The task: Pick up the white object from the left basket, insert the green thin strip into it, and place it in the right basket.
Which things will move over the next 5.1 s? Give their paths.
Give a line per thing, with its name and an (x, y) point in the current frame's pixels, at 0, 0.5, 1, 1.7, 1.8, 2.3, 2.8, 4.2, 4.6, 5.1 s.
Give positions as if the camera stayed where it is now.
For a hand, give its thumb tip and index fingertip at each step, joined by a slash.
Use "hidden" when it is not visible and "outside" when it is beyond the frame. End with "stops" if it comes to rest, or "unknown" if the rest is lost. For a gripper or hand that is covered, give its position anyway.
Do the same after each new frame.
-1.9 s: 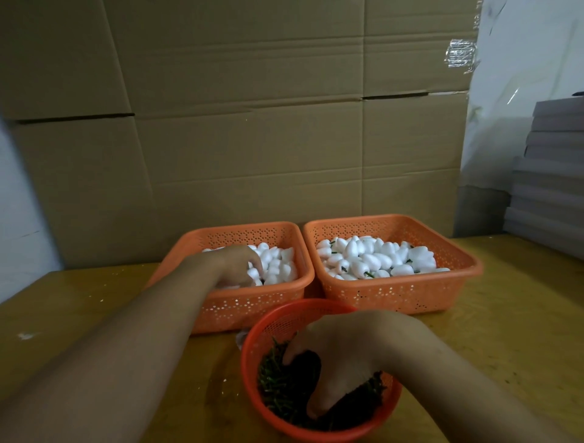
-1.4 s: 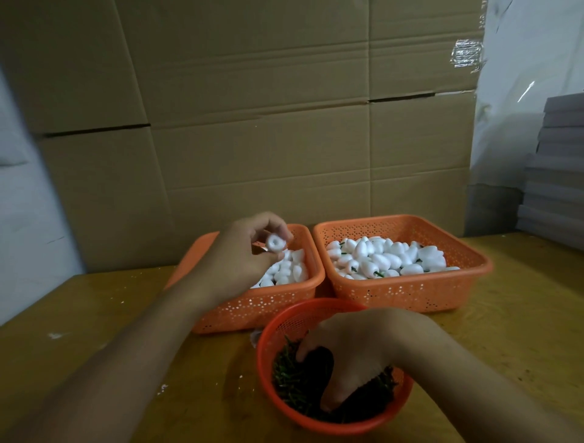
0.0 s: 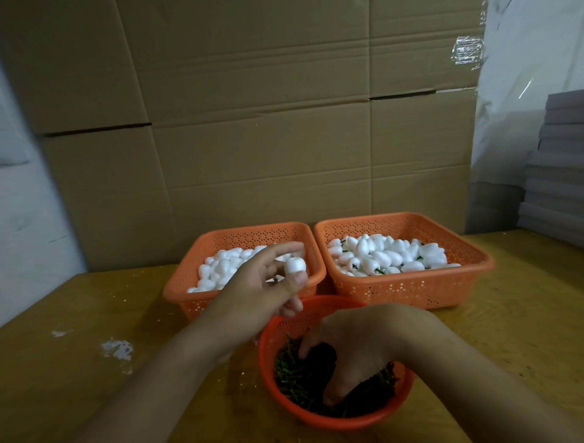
white foam bud: (295, 268) (303, 277) (295, 273) (289, 272) (289, 274) (293, 277) (303, 289) (320, 309) (322, 309) (323, 313)
thin green stem: hidden hidden hidden hidden hidden (302, 305) (313, 303) (338, 302) (338, 303) (337, 309)
left hand: (307, 274)/(309, 249) (312, 292)/(312, 271) (307, 291)/(305, 266) (296, 278)/(295, 259) (297, 281)/(300, 263) (295, 274)/(304, 274) (309, 290)/(316, 278) (327, 320)/(329, 297) (330, 320)/(328, 298) (329, 322)/(331, 302)
right hand: (323, 396)/(293, 350) (312, 375)/(299, 354) (306, 360)/(304, 355) (301, 313)/(291, 313) (302, 311)/(291, 313) (301, 310)/(306, 320) (317, 307)/(313, 323) (350, 296)/(344, 304) (347, 299)/(341, 309) (341, 304)/(337, 318)

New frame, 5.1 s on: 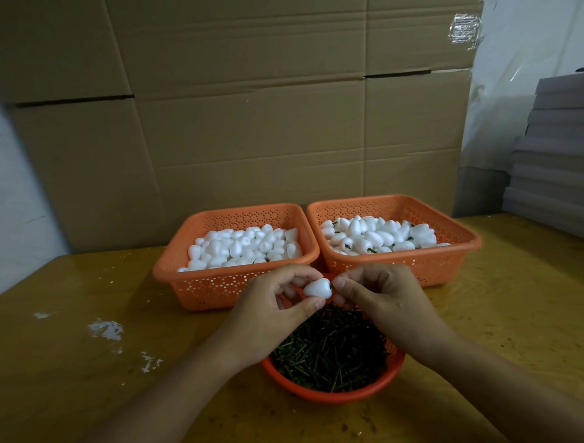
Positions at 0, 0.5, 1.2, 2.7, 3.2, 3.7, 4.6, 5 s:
thin green stem: (331, 286) (330, 296) (331, 304) stops
left hand: (323, 299)/(326, 279) (322, 291)/(318, 260) (327, 299)/(328, 281) (324, 297)/(329, 280) (325, 296)/(329, 280) (323, 297)/(327, 280) (329, 299)/(323, 276) (324, 293)/(323, 272)
right hand: (336, 281)/(332, 295) (328, 301)/(322, 304) (325, 307)/(329, 316) (324, 305)/(325, 315) (325, 306)/(323, 311) (325, 307)/(322, 306) (325, 305)/(325, 311) (326, 305)/(323, 311)

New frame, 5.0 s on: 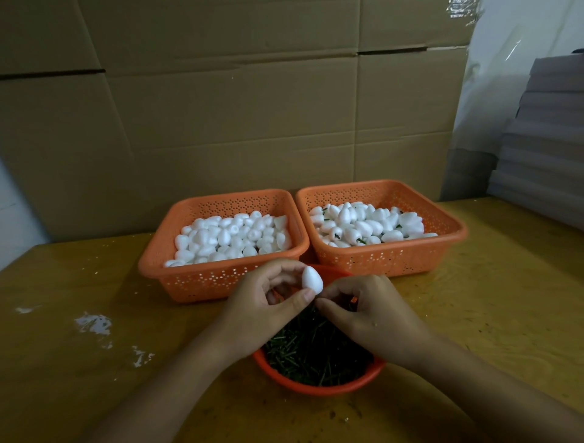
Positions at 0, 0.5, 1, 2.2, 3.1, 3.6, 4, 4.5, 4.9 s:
white foam bud: (312, 280) (311, 280) (307, 229) hidden hidden hidden hidden hidden hidden
white foam bud: hidden hidden hidden (248, 238) (298, 275) (306, 282) stops
thin green stem: (318, 296) (317, 295) (317, 246) hidden hidden hidden hidden hidden hidden
left hand: (314, 290)/(313, 267) (313, 288)/(316, 272) (310, 238)/(310, 220) (255, 250)/(262, 249) (319, 283)/(308, 267) (320, 294)/(311, 275) (316, 295)/(322, 266) (315, 290)/(321, 265) (314, 290)/(318, 268)
right hand: (316, 299)/(313, 304) (317, 297)/(314, 309) (315, 300)/(310, 305) (321, 299)/(318, 310) (324, 309)/(310, 303) (326, 324)/(309, 310) (334, 318)/(316, 313) (337, 294)/(319, 285) (336, 299)/(320, 295)

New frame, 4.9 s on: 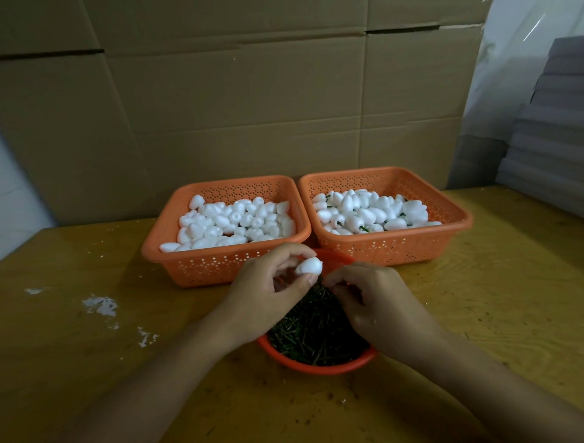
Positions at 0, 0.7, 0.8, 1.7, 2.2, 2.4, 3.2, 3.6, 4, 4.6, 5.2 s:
left hand: (315, 277)/(319, 255) (318, 284)/(320, 265) (317, 274)/(321, 252) (317, 266)/(323, 254) (313, 285)/(313, 265) (312, 287)/(309, 266) (314, 285)/(317, 260) (314, 286)/(316, 257) (314, 283)/(316, 259) (320, 289)/(323, 261) (316, 290)/(325, 261)
right hand: (337, 286)/(320, 281) (334, 289)/(318, 287) (334, 289)/(320, 287) (333, 292)/(322, 270) (331, 290)/(322, 277) (330, 290)/(320, 275) (330, 279)/(325, 277) (340, 267)/(334, 262) (333, 268)/(334, 270) (329, 273)/(326, 275) (325, 275)/(318, 280)

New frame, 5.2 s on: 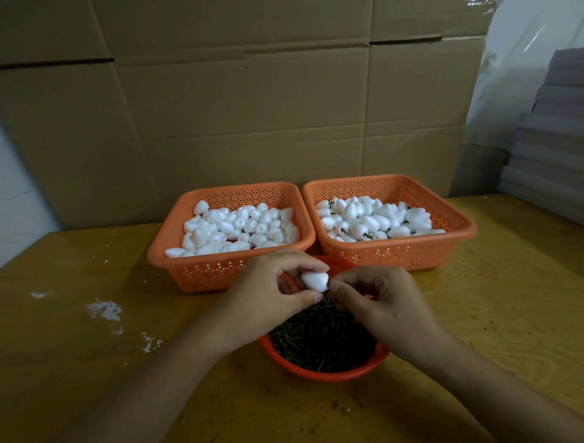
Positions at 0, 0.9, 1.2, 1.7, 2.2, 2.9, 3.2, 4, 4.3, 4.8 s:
white foam bud: (315, 280) (321, 274) (326, 266) (321, 272) (304, 250) hidden hidden hidden hidden hidden
white foam bud: hidden hidden hidden hidden hidden hidden hidden (259, 211) (293, 213) (303, 253)
thin green stem: (329, 284) (337, 277) (342, 271) (337, 276) (322, 252) hidden hidden hidden hidden hidden
left hand: (320, 298)/(330, 268) (324, 277)/(325, 263) (321, 270)/(321, 251) (323, 277)/(326, 262) (307, 257)/(305, 242) (310, 179)/(312, 178) (265, 239)/(265, 233) (263, 221)/(266, 212) (297, 221)/(301, 209) (306, 264)/(312, 241)
right hand: (330, 283)/(323, 288) (335, 281)/(334, 280) (338, 276)/(341, 273) (336, 283)/(336, 276) (328, 302)/(318, 298) (326, 309)/(311, 299) (325, 311)/(310, 303) (324, 312)/(310, 304) (333, 308)/(317, 297) (331, 311)/(315, 302)

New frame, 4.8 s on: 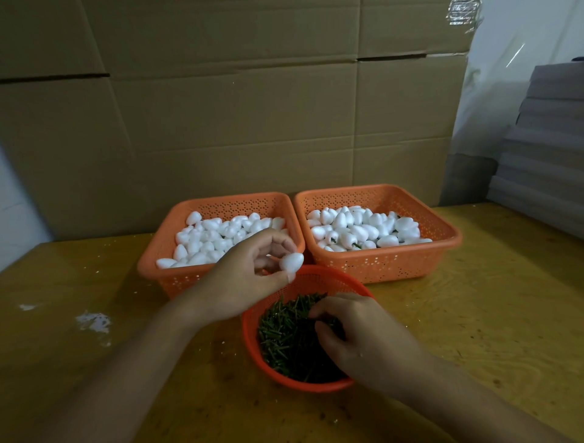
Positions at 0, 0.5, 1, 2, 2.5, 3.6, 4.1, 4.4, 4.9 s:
white foam bud: (291, 263) (293, 276) (294, 276) (295, 274) (293, 272) (298, 295) (300, 291) (302, 285) (305, 288)
left hand: (294, 274)/(299, 251) (314, 293)/(300, 271) (314, 285)/(300, 272) (312, 284)/(310, 267) (313, 275)/(304, 282) (321, 298)/(319, 302) (326, 308)/(320, 292) (326, 307)/(316, 274) (325, 310)/(319, 281)
right hand: (318, 321)/(304, 312) (315, 329)/(302, 316) (307, 334)/(299, 316) (319, 322)/(304, 324) (326, 292)/(316, 287) (321, 289)/(327, 285) (324, 290)/(326, 281) (323, 287)/(328, 279) (322, 292)/(324, 276)

